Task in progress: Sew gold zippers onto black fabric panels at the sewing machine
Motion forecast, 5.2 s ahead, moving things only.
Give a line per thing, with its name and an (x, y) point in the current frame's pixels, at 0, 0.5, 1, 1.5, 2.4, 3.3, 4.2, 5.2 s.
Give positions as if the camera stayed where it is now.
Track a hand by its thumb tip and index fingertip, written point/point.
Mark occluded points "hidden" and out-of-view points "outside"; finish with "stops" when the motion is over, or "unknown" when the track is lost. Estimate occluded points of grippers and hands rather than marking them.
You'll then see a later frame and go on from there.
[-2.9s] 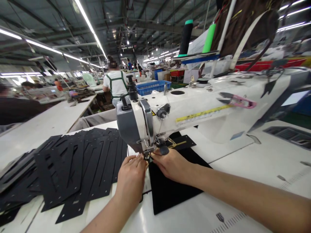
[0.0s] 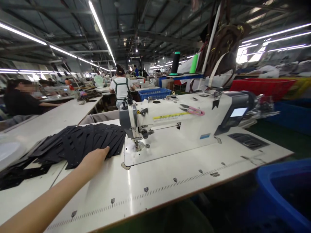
black fabric panel with gold zipper: hidden hidden (166, 163) (170, 165) (179, 192) (197, 143) (179, 177) (176, 169)
left hand: (98, 157)/(108, 149) (99, 205)/(121, 186) (145, 207)/(154, 190) (159, 168)/(158, 177) (158, 172)/(160, 171) (169, 137)/(172, 140) (171, 199)/(156, 156) (167, 187)/(154, 150)

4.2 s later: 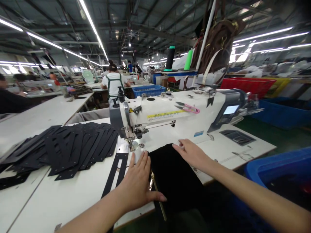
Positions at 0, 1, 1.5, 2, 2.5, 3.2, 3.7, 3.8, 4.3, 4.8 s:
black fabric panel with gold zipper: (175, 178) (171, 170) (170, 165) (169, 173) (159, 171) (164, 168) (165, 160) (166, 159) (166, 164) (157, 156)
black slotted zipper trim strip: (115, 178) (115, 178) (115, 178) (114, 194) (118, 185) (140, 178) (136, 170) (136, 167) (138, 173) (138, 168)
left hand: (167, 204)/(151, 158) (163, 190)/(149, 151) (161, 193)/(151, 158) (95, 229)/(115, 198) (106, 188)/(116, 179) (131, 169)/(138, 164) unknown
right hand: (174, 146)/(176, 147) (166, 137)/(169, 136) (154, 164)/(149, 151) (146, 176)/(144, 157) (143, 171)/(137, 158) (143, 173)/(136, 159) (140, 171)/(136, 156) (141, 170)/(136, 156) (144, 172)/(137, 159) (143, 166)/(132, 155)

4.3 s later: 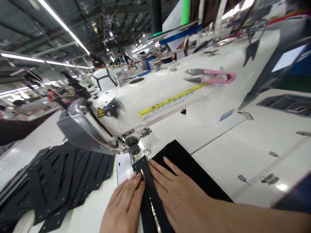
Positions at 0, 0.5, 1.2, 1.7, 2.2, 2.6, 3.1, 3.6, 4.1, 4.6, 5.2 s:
black fabric panel with gold zipper: (187, 178) (171, 170) (165, 158) (167, 160) (167, 160) (170, 160) (165, 159) (167, 181) (169, 176) (164, 163) (161, 153)
black slotted zipper trim strip: (150, 197) (143, 190) (139, 178) (140, 180) (141, 180) (141, 181) (143, 182) (140, 194) (140, 190) (138, 177) (138, 170)
left hand: (139, 203)/(147, 186) (130, 186)/(138, 176) (128, 179)/(136, 169) (130, 178)/(137, 168) (130, 178)/(138, 168) (127, 177)/(137, 167) (130, 171)/(138, 163) (126, 190)/(137, 181) (129, 189)/(139, 182) (128, 173)/(136, 168) (125, 180)/(135, 166)
right hand: (156, 200)/(142, 178) (154, 187)/(134, 173) (152, 177)/(131, 165) (153, 179)/(134, 165) (152, 179)/(133, 165) (147, 179)/(133, 166) (144, 175)/(131, 164) (159, 232)/(146, 228) (158, 232)/(151, 232) (150, 198)/(140, 197) (142, 184)/(137, 172)

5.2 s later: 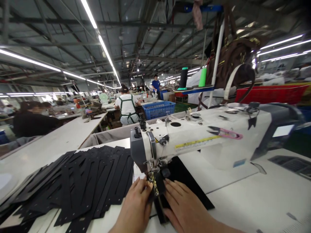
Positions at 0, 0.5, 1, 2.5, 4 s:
black fabric panel with gold zipper: (182, 181) (178, 181) (179, 192) (180, 183) (175, 168)
black slotted zipper trim strip: (158, 193) (158, 195) (161, 198) (158, 188) (154, 177)
left hand: (146, 199)/(156, 188) (147, 204)/(157, 197) (156, 201)/(161, 192) (157, 204)/(162, 201) (151, 187)/(154, 187)
right hand: (163, 207)/(159, 194) (157, 186)/(156, 187) (160, 181)/(161, 184) (170, 208)/(158, 209) (161, 180)/(158, 185)

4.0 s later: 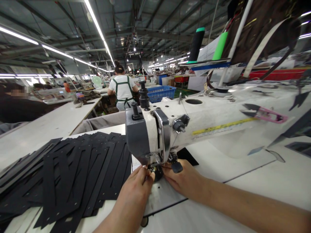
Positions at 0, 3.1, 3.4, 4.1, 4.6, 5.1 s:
black fabric panel with gold zipper: (182, 159) (202, 208) (199, 210) (197, 207) (197, 219) (192, 215)
black slotted zipper trim strip: (155, 168) (183, 169) (183, 164) (186, 162) (184, 163) (184, 159)
left hand: (152, 181)/(156, 180) (164, 200)/(168, 197) (151, 179)/(155, 180) (152, 183)/(158, 181) (153, 182)/(159, 179) (151, 180)/(157, 179)
right hand: (164, 172)/(161, 177) (179, 143)/(179, 143) (169, 196)/(165, 185) (165, 182)/(162, 178) (164, 182)/(159, 174) (164, 178)/(157, 172)

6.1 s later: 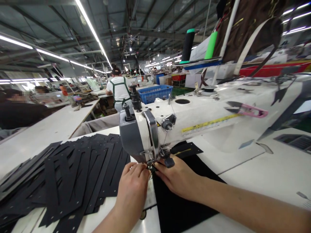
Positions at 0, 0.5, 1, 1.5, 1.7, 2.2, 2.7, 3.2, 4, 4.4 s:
black fabric panel with gold zipper: (184, 194) (170, 219) (195, 230) (193, 215) (207, 195) (195, 215) (191, 199) (191, 202) (195, 205) (197, 202)
black slotted zipper trim strip: (176, 153) (164, 196) (175, 189) (177, 183) (169, 198) (166, 215) (163, 204) (164, 203) (168, 210) (170, 210)
left hand: (148, 171)/(151, 174) (157, 232)/(166, 214) (171, 192)/(171, 198) (158, 184)/(165, 187) (153, 199)/(165, 204) (150, 216)/(164, 199) (153, 202)/(158, 196) (151, 209)/(159, 199) (151, 198)/(161, 187) (151, 199)/(162, 187)
right hand: (159, 170)/(154, 166) (191, 222)/(183, 229) (181, 190)/(180, 199) outside unknown

